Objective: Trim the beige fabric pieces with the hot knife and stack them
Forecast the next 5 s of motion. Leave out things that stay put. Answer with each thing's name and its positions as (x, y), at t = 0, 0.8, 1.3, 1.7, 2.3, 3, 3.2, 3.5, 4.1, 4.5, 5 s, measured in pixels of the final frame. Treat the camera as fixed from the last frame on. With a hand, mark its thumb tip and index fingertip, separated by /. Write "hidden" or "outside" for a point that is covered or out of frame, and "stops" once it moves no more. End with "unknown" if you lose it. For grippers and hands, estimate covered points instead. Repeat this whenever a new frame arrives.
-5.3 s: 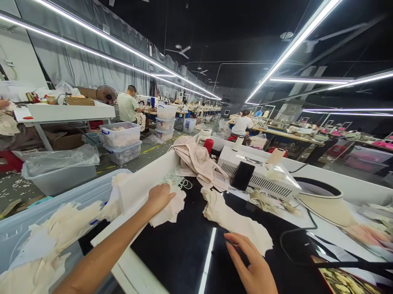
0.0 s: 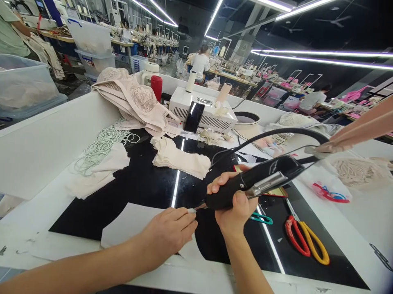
black hot knife: (253, 183) (248, 181) (255, 182) (250, 183) (246, 183) (242, 184) (258, 186) (282, 204) (273, 212) (275, 210) (271, 209)
beige fabric piece: (147, 229) (145, 226) (145, 226) (145, 226) (145, 226) (144, 226) (145, 226) (145, 216) (148, 213) stops
left hand: (191, 229)/(195, 225) (192, 230)/(192, 222) (189, 230)/(191, 222) (190, 229)/(192, 221) (190, 229)/(192, 221) (186, 227)/(192, 220) (186, 226)/(191, 221) (177, 209)/(183, 203) (193, 234)/(197, 242) (195, 231)/(190, 244) (198, 232)/(193, 240)
right hand: (235, 187)/(240, 169) (229, 187)/(234, 174) (235, 186)/(240, 169) (231, 188)/(237, 173) (226, 186)/(233, 172) (222, 186)/(230, 171) (235, 191)/(242, 172) (258, 211)/(263, 189) (258, 223)/(262, 198) (257, 224)/(262, 202) (256, 222)/(260, 202)

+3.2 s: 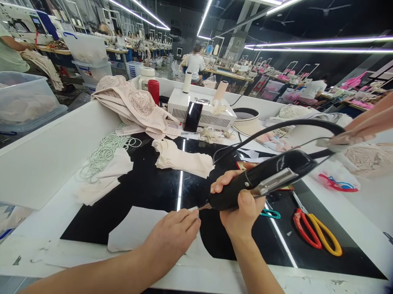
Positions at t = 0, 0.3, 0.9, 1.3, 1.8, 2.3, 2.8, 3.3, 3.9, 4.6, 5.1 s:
black hot knife: (261, 180) (288, 199) (289, 211) (294, 209) (290, 209) (300, 211) (290, 207) (296, 219) (298, 223) (268, 205) (281, 211)
beige fabric piece: (152, 229) (151, 219) (154, 216) (155, 215) (155, 215) (155, 214) (154, 214) (154, 214) (153, 216) stops
left hand: (193, 226)/(198, 221) (183, 209)/(188, 204) (201, 233)/(205, 241) (202, 230)/(198, 244) (206, 231)/(201, 239) (206, 232)/(203, 238) (205, 233)/(206, 236) (204, 233)/(204, 237) (195, 229)/(195, 234) (192, 227)/(190, 235) (192, 228)/(191, 236)
right hand: (238, 187)/(244, 167) (263, 205)/(266, 183) (264, 217)/(267, 192) (263, 218)/(267, 196) (261, 216)/(264, 197) (271, 219)/(273, 196) (262, 214)/(264, 197) (266, 225)/(267, 200) (271, 226)/(271, 198) (244, 208)/(251, 189) (254, 213)/(261, 192)

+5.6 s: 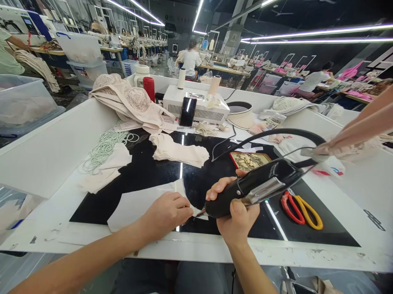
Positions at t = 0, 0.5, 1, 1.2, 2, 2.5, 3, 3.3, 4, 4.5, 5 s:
black hot knife: (253, 188) (261, 190) (257, 189) (256, 189) (258, 189) (257, 190) (269, 192) (269, 192) (268, 190) (267, 190) (271, 192)
left hand: (190, 211)/(192, 215) (190, 211)/(192, 215) (190, 212)/(194, 214) (190, 211)/(195, 212) (185, 213)/(193, 211) (187, 212)/(197, 210) (185, 211)/(193, 212) (185, 211)/(194, 212) (184, 210)/(193, 212) (184, 211)/(200, 209) (183, 213)/(200, 209)
right hand: (231, 196)/(237, 175) (239, 199)/(244, 176) (234, 195)/(241, 175) (233, 195)/(239, 174) (235, 198)/(240, 177) (233, 197)/(240, 179) (245, 195)/(253, 177) (245, 196)/(253, 177) (245, 196)/(253, 177) (243, 197)/(250, 177) (248, 196)/(256, 177)

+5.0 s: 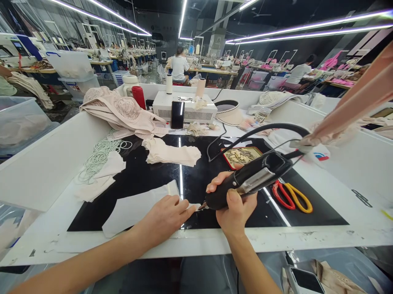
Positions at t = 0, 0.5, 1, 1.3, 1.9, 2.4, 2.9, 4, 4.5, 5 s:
black hot knife: (247, 180) (242, 179) (242, 165) (238, 167) (224, 165) (215, 166) (224, 166) (219, 174) (220, 172) (229, 162)
beige fabric piece: (146, 207) (146, 207) (159, 210) (165, 219) (166, 215) (166, 216) (166, 215) (165, 217) (167, 215) (173, 205)
left hand: (179, 212)/(195, 206) (181, 210)/(194, 207) (165, 211)/(174, 211) (177, 205)/(179, 204) (181, 213)/(183, 202) (180, 214)/(190, 197) (181, 214)/(184, 202) (180, 217)/(186, 200) (176, 204)/(183, 196) (158, 211)/(181, 209)
right hand: (227, 186)/(235, 168) (222, 185)/(229, 170) (225, 169)/(232, 158) (221, 172)/(226, 162) (207, 171)/(210, 165) (199, 177)/(200, 167) (207, 172)/(209, 167) (202, 183)/(203, 172) (202, 182)/(208, 171) (204, 174)/(223, 161)

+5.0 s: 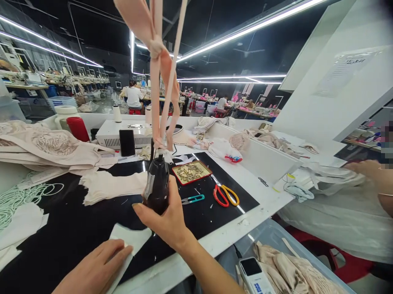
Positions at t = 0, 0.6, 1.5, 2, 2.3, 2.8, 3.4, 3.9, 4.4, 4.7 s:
black hot knife: (157, 188) (183, 195) (187, 204) (168, 182) (164, 180) (165, 181) (165, 181) (166, 185) (172, 187) (173, 188)
beige fabric piece: (122, 253) (129, 249) (125, 258) (125, 260) (127, 260) (126, 261) (126, 262) (125, 262) (122, 261) (121, 259)
left hand: (100, 271)/(132, 254) (125, 241)/(145, 234) (142, 232)/(148, 232) (141, 231)/(147, 234) (143, 232)/(149, 232) (142, 233)/(148, 233) (140, 232)/(147, 234) (138, 233)/(147, 235) (137, 236)/(147, 237) (140, 239)/(148, 241)
right hand: (132, 207)/(152, 188) (165, 205)/(177, 185) (170, 218)/(177, 195) (155, 188)/(165, 172) (150, 186)/(159, 171) (151, 186)/(162, 172) (150, 186)/(161, 173) (153, 191)/(164, 177) (157, 193)/(168, 178) (157, 195)/(168, 181)

